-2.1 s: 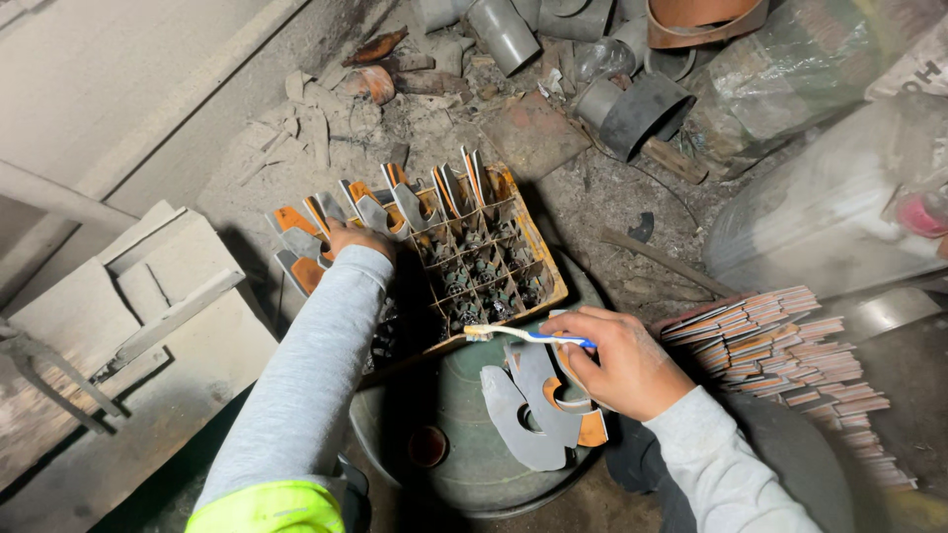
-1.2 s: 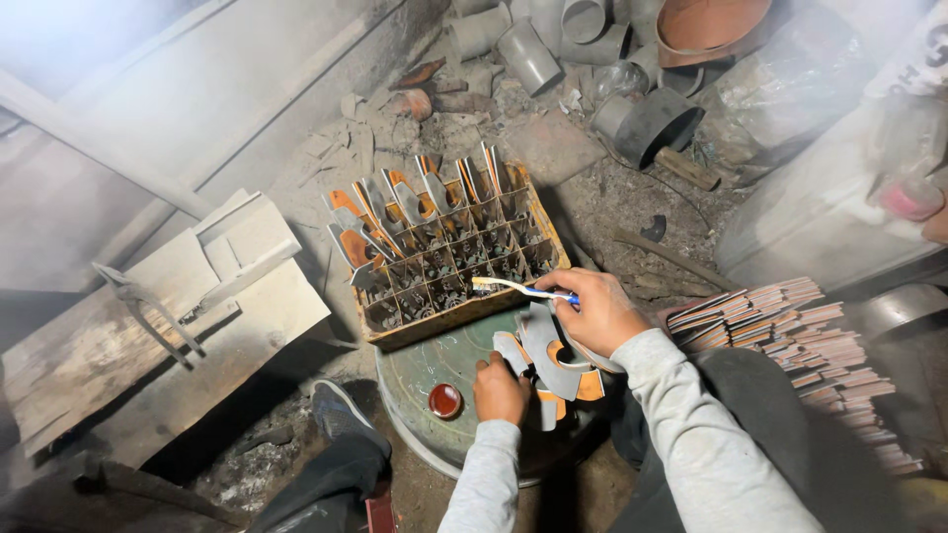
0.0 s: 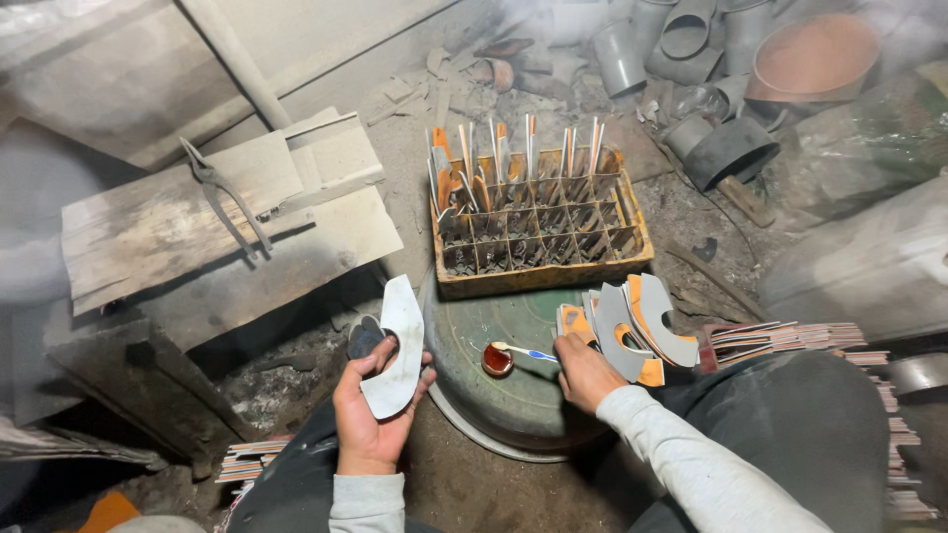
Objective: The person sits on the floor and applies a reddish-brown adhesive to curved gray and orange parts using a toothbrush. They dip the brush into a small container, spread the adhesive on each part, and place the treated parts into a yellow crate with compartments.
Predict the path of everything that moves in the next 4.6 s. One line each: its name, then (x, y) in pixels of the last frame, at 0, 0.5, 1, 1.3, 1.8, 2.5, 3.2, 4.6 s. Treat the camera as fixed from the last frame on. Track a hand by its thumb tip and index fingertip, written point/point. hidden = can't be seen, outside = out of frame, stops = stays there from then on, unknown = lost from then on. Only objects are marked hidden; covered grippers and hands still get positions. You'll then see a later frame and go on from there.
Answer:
blue and white toothbrush: (526, 352) (521, 355) (525, 357) (533, 361) (562, 360) (525, 361) (539, 344) (524, 361)
curved light gray flat part: (404, 349) (410, 343) (408, 341) (399, 336) (420, 345) (475, 369) (489, 371) (415, 313)
left hand: (369, 360)/(400, 336) (374, 358)/(401, 329) (370, 352)/(398, 336) (371, 352)/(395, 332) (388, 350)/(418, 337) (433, 365)/(465, 362) (446, 374)/(470, 368) (395, 373)/(402, 353)
right hand: (563, 374)/(560, 350) (560, 377)/(551, 352) (558, 373)/(554, 356) (574, 366)/(573, 364) (592, 363)/(590, 359) (576, 363)/(567, 352) (597, 344)/(593, 335) (559, 378)/(554, 371)

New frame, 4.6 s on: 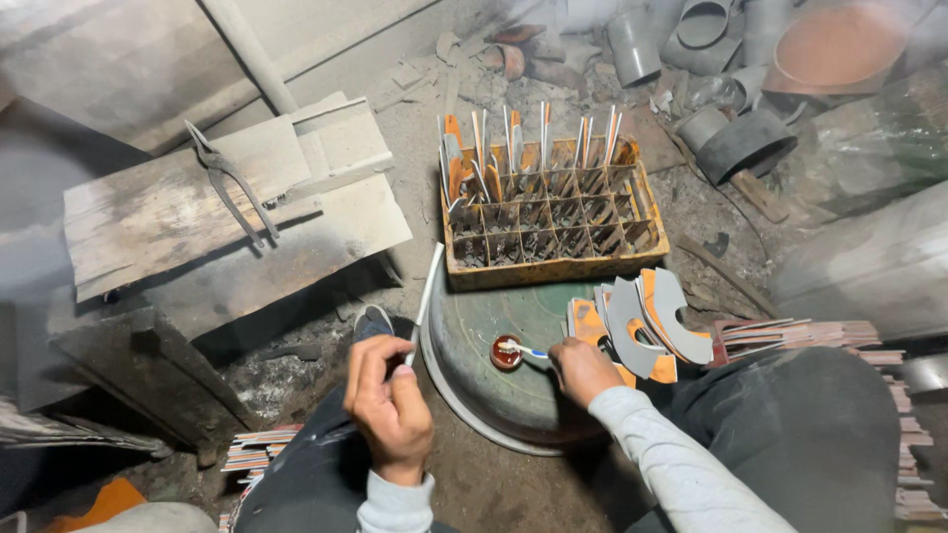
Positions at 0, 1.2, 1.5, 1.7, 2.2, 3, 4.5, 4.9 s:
blue and white toothbrush: (529, 351) (529, 326) (537, 320) (534, 326) (525, 337) (555, 305) (542, 358) (554, 367)
curved light gray flat part: (424, 303) (482, 351) (494, 354) (504, 357) (497, 359) (502, 360) (462, 345) (458, 345)
left hand: (400, 364)/(407, 343) (437, 352)/(465, 349) (447, 358)/(475, 356) (454, 360)/(482, 359) (453, 353)/(482, 355) (454, 364)/(483, 363) (418, 354)/(443, 347) (419, 352)/(441, 347)
right hand: (564, 368)/(559, 361) (571, 342)/(565, 330) (580, 345)/(571, 333) (582, 344)/(573, 331) (576, 344)/(572, 333) (596, 332)/(592, 320) (577, 366)/(580, 364) (588, 368)/(587, 366)

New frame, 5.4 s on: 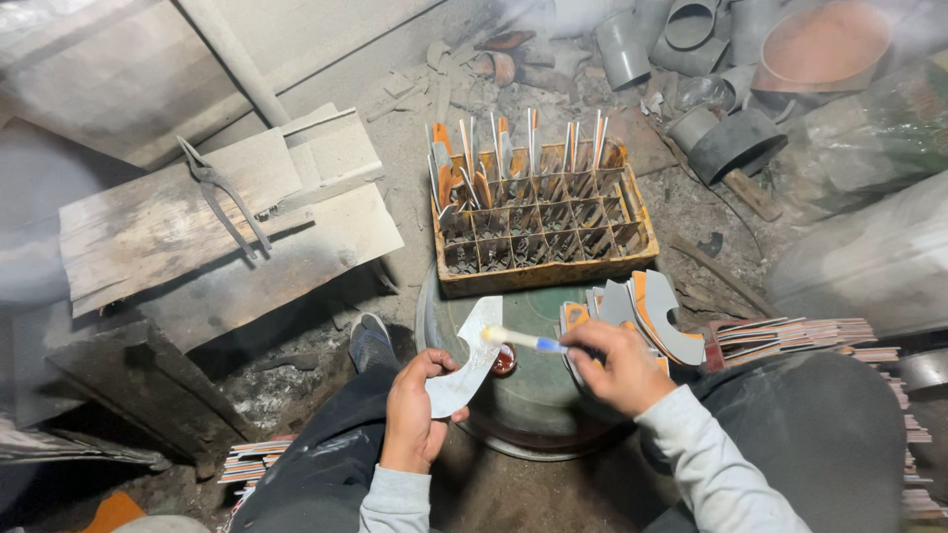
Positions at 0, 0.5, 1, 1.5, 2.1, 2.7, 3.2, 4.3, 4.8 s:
blue and white toothbrush: (527, 341) (531, 350) (528, 354) (546, 328) (560, 310) (523, 363) (552, 322) (579, 331) (596, 303)
curved light gray flat part: (477, 361) (482, 360) (494, 375) (497, 379) (492, 369) (482, 360) (494, 371) (471, 367) (520, 397)
left hand: (432, 364)/(446, 362) (439, 364)/(453, 367) (448, 367)/(458, 380) (450, 365)/(465, 384) (446, 369)/(456, 378) (436, 370)/(442, 358) (447, 373)/(454, 371) (453, 379)/(488, 346) (486, 405)/(517, 395)
right hand: (571, 358)/(564, 348) (577, 363)/(571, 354) (585, 353)/(576, 344) (589, 340)/(585, 331) (602, 326)/(600, 319) (572, 369)/(567, 361) (597, 334)/(591, 326) (553, 384)/(554, 390) (602, 341)/(587, 335)

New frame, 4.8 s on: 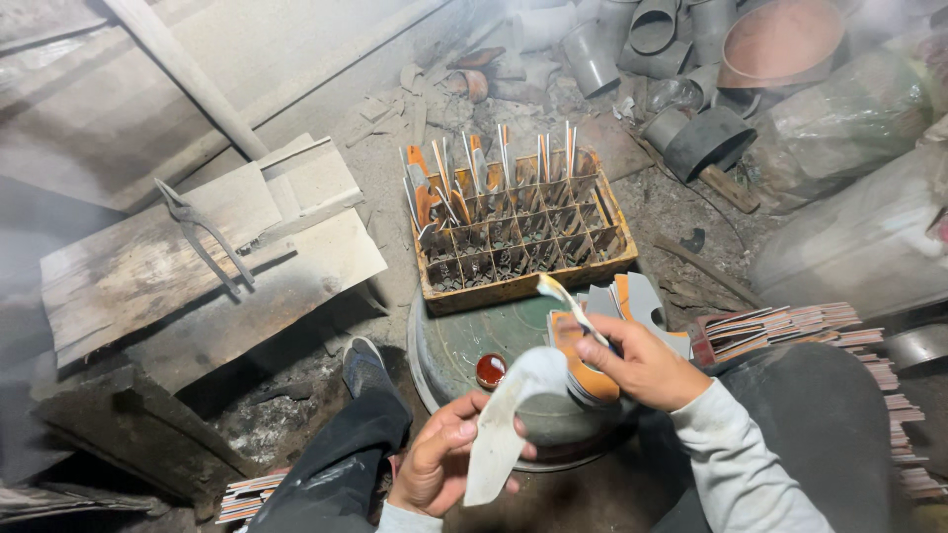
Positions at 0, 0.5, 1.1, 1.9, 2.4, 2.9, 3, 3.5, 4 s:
blue and white toothbrush: (575, 309) (523, 343) (544, 319) (520, 369) (511, 372) (524, 366) (525, 340) (499, 352) (519, 339)
curved light gray flat part: (504, 410) (482, 383) (453, 368) (433, 365) (436, 367) (434, 365) (438, 363) (458, 373) (453, 371)
left hand: (469, 421)/(501, 408) (460, 400)/(487, 370) (436, 403)/(454, 363) (419, 394)/(430, 358) (422, 395)/(432, 357) (419, 389)/(428, 356) (423, 386)/(431, 356) (443, 389)/(460, 355) (441, 391)/(460, 355)
right hand: (583, 348)/(568, 342) (564, 359)/(558, 343) (580, 344)/(575, 330) (548, 374)/(548, 374) (544, 377)/(542, 376) (557, 365)/(558, 371) (561, 352)/(555, 357) (546, 360)/(541, 348) (549, 357)/(546, 345)

